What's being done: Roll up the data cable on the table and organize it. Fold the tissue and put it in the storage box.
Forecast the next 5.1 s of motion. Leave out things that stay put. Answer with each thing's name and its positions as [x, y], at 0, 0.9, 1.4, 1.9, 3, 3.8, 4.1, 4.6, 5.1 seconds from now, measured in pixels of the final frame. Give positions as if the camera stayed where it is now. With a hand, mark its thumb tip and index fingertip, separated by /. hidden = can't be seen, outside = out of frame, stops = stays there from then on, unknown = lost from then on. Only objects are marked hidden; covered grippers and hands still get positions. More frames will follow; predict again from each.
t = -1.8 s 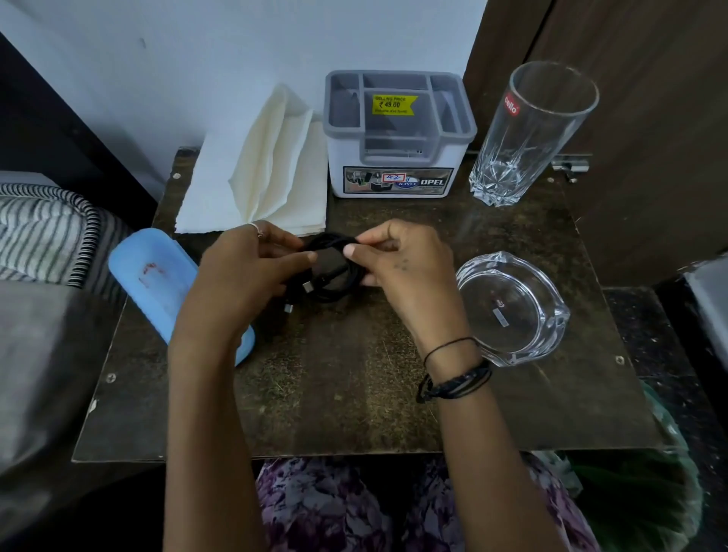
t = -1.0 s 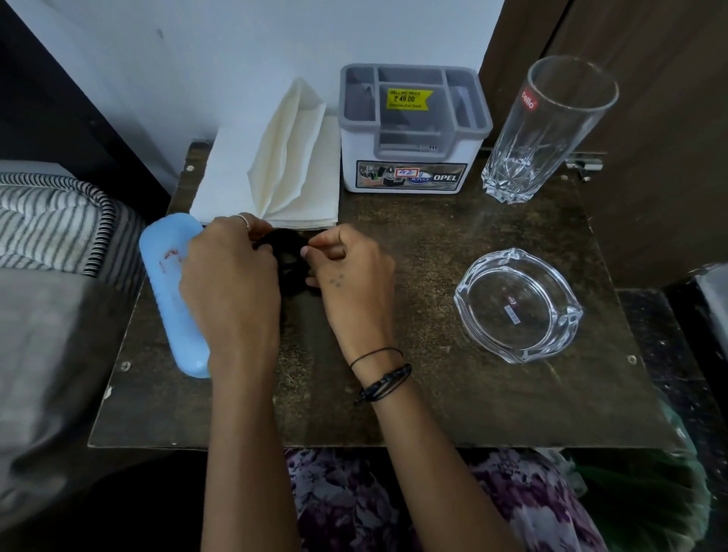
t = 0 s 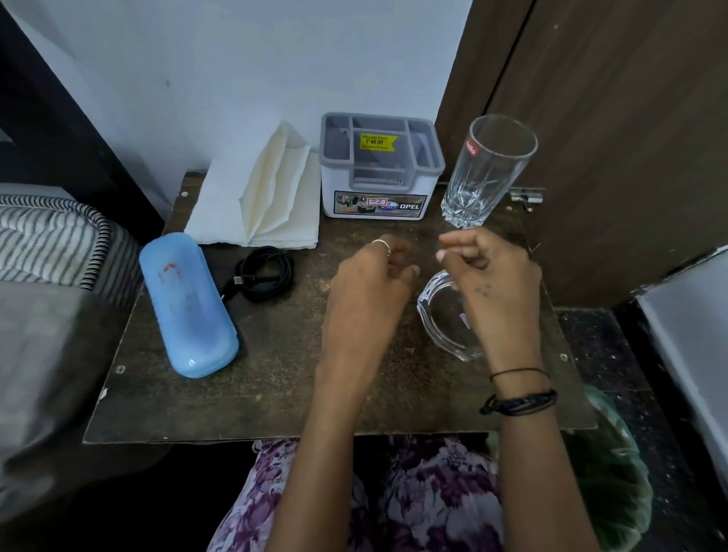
bunch of white tissues: [283, 191] [280, 187] [289, 173] [364, 256] [361, 265] [373, 262] [363, 267] [364, 234] [350, 234]
bunch of white tissues: [231, 205] [247, 181] [242, 155] [319, 243] [331, 274] [308, 276] [310, 277] [320, 294] [320, 294]
left hand: [412, 263]/[408, 243] [259, 208]/[208, 185] [251, 179]/[226, 166] [365, 279]/[295, 214] [324, 254]/[337, 275] [259, 252]/[266, 282] [278, 252]/[266, 249] [327, 232]/[352, 236] [332, 238]/[339, 221]
right hand: [440, 250]/[435, 236] [288, 171]/[307, 228] [289, 206]/[305, 193] [371, 291]/[402, 263] [371, 272]/[390, 244] [395, 270]/[413, 243] [387, 273]/[399, 247] [382, 261]/[391, 233] [371, 268]/[361, 244]

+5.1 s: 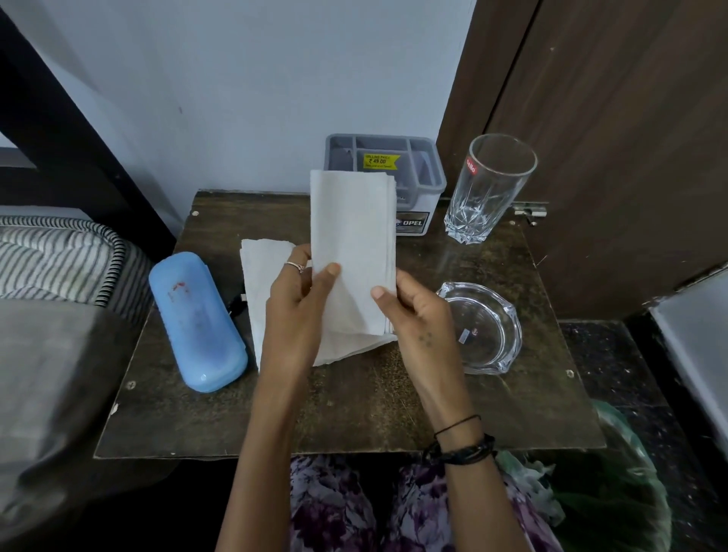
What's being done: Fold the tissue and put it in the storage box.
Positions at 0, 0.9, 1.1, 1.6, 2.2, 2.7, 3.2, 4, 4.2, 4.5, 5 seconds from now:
bunch of white tissues: [354, 252] [362, 223] [353, 229] [377, 225] [394, 92] [399, 105] [390, 120] [387, 137] stops
bunch of white tissues: [298, 303] [298, 303] [298, 303] [298, 303] [298, 303] [298, 303] [298, 303] [298, 303] [298, 303] [314, 298] [318, 289]
left hand: [336, 256]/[343, 240] [337, 271]/[339, 269] [338, 276]/[337, 272] [343, 271]/[345, 266] [376, 150]/[367, 136] [362, 162]/[358, 142] [372, 164]/[355, 154] [359, 164]/[354, 162] [354, 175]/[346, 152] [294, 281]/[249, 252] [281, 256]/[269, 237]
right hand: [374, 284]/[365, 261] [385, 288]/[384, 242] [374, 300]/[381, 242] [382, 283]/[374, 273] [419, 142]/[412, 145] [409, 152]/[420, 110] [393, 168]/[399, 137] [398, 155]/[405, 159] [413, 156]/[408, 150] [364, 247]/[357, 228] [364, 267]/[370, 261]

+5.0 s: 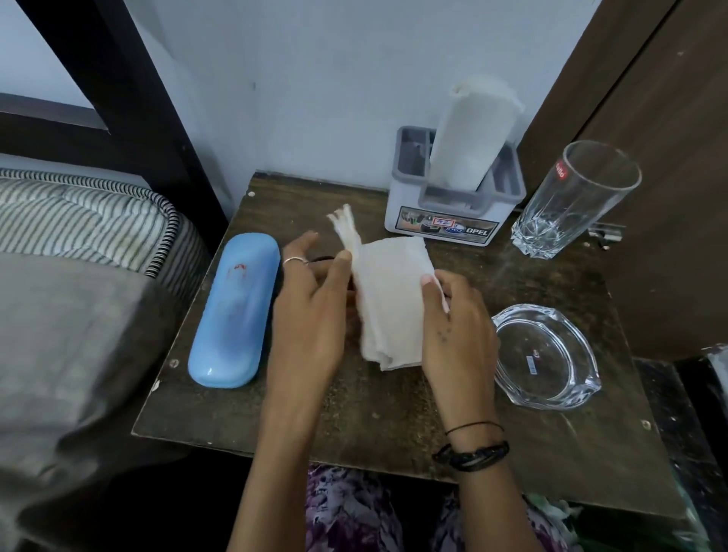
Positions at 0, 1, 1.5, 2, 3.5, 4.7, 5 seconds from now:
bunch of white tissues: [389, 296] [430, 260] [425, 252] [481, 109] [465, 152] [468, 155] [488, 154]
left hand: [344, 252]/[332, 230] [397, 280]/[405, 258] [385, 305]/[390, 274] [431, 179]/[427, 141] [424, 184]/[424, 179] [442, 172]/[427, 127] [490, 146]/[474, 114]
right hand: [427, 274]/[430, 268] [424, 300]/[439, 261] [437, 288]/[427, 276] [488, 157]/[492, 146] [470, 183]/[474, 154] [483, 157]/[534, 108] [503, 137]/[530, 99]

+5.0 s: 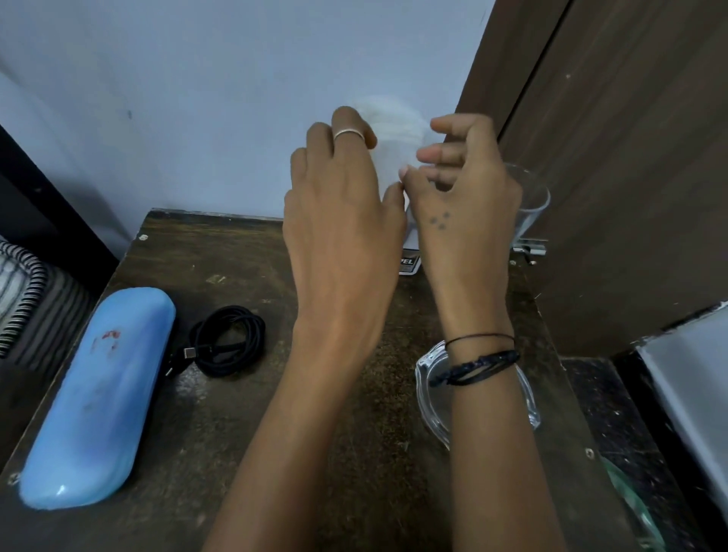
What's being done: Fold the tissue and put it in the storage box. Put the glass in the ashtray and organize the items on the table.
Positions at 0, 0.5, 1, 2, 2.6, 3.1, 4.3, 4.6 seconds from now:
tall clear drinking glass: [524, 205] [499, 218] [510, 224] [520, 344] [515, 360] [495, 353] [501, 228] [491, 215]
clear glass ashtray: [466, 398] [466, 398] [466, 398] [466, 398] [466, 398] [477, 401] [481, 265] [471, 255]
left hand: [396, 172]/[374, 139] [492, 236]/[477, 176] [492, 246]/[477, 194] [481, 388]/[483, 316] [486, 398]/[488, 335] [461, 446]/[439, 331] [462, 312]/[471, 283] [452, 311]/[450, 261]
right hand: [411, 162]/[433, 121] [475, 235]/[536, 195] [479, 244]/[522, 212] [472, 398]/[536, 308] [464, 416]/[535, 336] [480, 467]/[494, 348] [460, 291]/[513, 259] [455, 278]/[502, 246]

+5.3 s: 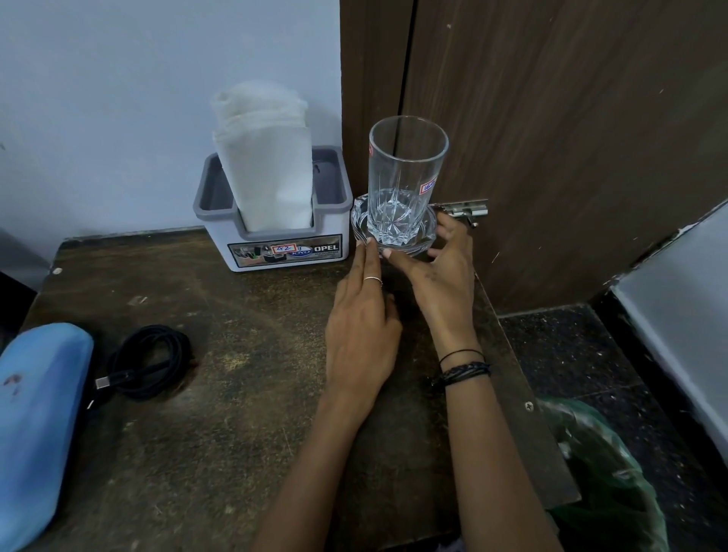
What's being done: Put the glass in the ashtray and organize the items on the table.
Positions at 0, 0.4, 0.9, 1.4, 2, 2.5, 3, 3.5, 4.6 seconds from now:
coiled black data cable: [150, 362] [150, 362] [150, 362] [150, 362] [150, 362] [169, 361] [181, 283] [188, 243] [171, 245]
light blue glasses case: [32, 428] [32, 428] [32, 428] [32, 428] [32, 428] [32, 428] [32, 428] [32, 428] [90, 295]
left hand: [385, 289]/[369, 227] [385, 291]/[370, 229] [269, 291]/[215, 264] [277, 271]/[207, 222] [277, 271]/[212, 226] [118, 360]/[132, 357] [147, 321]/[167, 280] [183, 306]/[190, 251] [32, 296]/[47, 275]
right hand: [379, 247]/[429, 211] [375, 248]/[425, 212] [354, 235]/[349, 224] [310, 249]/[352, 221] [318, 250]/[344, 241] [150, 392]/[160, 355] [187, 320]/[183, 296] [211, 312]/[191, 252] [58, 312]/[99, 263]

